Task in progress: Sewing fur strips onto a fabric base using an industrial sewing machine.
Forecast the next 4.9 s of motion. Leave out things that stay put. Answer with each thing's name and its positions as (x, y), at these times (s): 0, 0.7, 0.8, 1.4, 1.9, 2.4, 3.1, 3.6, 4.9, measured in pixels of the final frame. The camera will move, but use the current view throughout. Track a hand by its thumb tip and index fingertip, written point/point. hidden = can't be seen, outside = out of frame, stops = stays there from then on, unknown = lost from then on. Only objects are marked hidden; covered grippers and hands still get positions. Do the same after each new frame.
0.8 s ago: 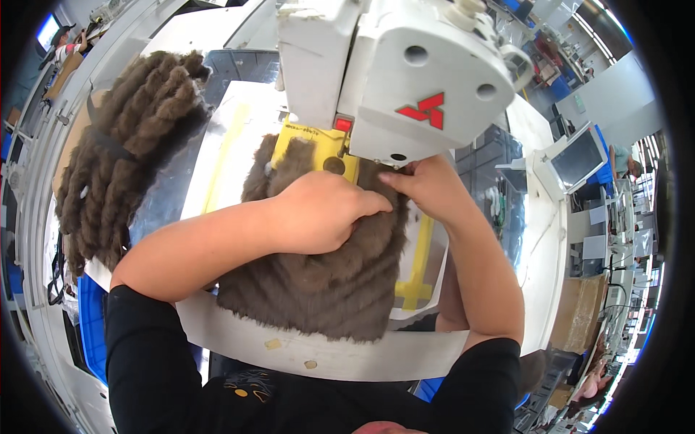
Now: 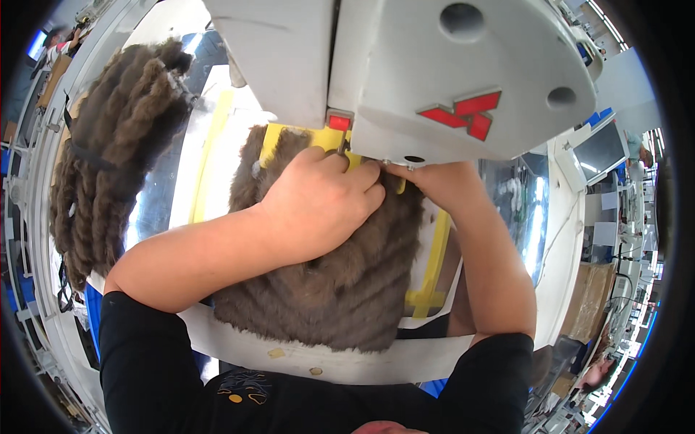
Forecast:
brown fur panel: (324, 266) (326, 266) (326, 266) (328, 264) (322, 268) (317, 268) (329, 260) (332, 260) (340, 254)
left hand: (353, 202)/(355, 196) (359, 201)/(366, 188) (359, 201)/(366, 188) (354, 202)/(363, 188) (358, 198)/(363, 185) (353, 198)/(359, 184) (342, 199)/(349, 186) (347, 199)/(352, 188) (327, 192)/(356, 173)
right hand: (385, 163)/(395, 137) (400, 160)/(410, 143) (398, 155)/(407, 137) (400, 153)/(410, 137) (424, 195)/(415, 180) (412, 194)/(390, 174) (400, 195)/(383, 181) (399, 191)/(382, 177) (395, 181)/(380, 175)

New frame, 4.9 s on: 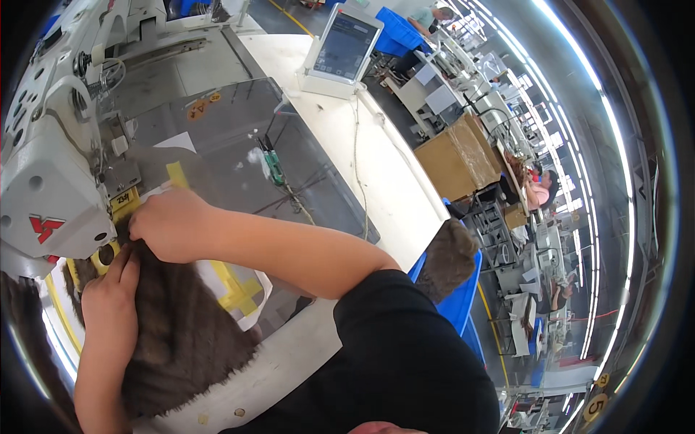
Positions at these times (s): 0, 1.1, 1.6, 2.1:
brown fur panel: (168, 320) (155, 320) (153, 326) (153, 326)
right hand: (157, 238)/(150, 242) (163, 222)/(150, 224) (163, 253)/(143, 250) (164, 258)/(142, 247)

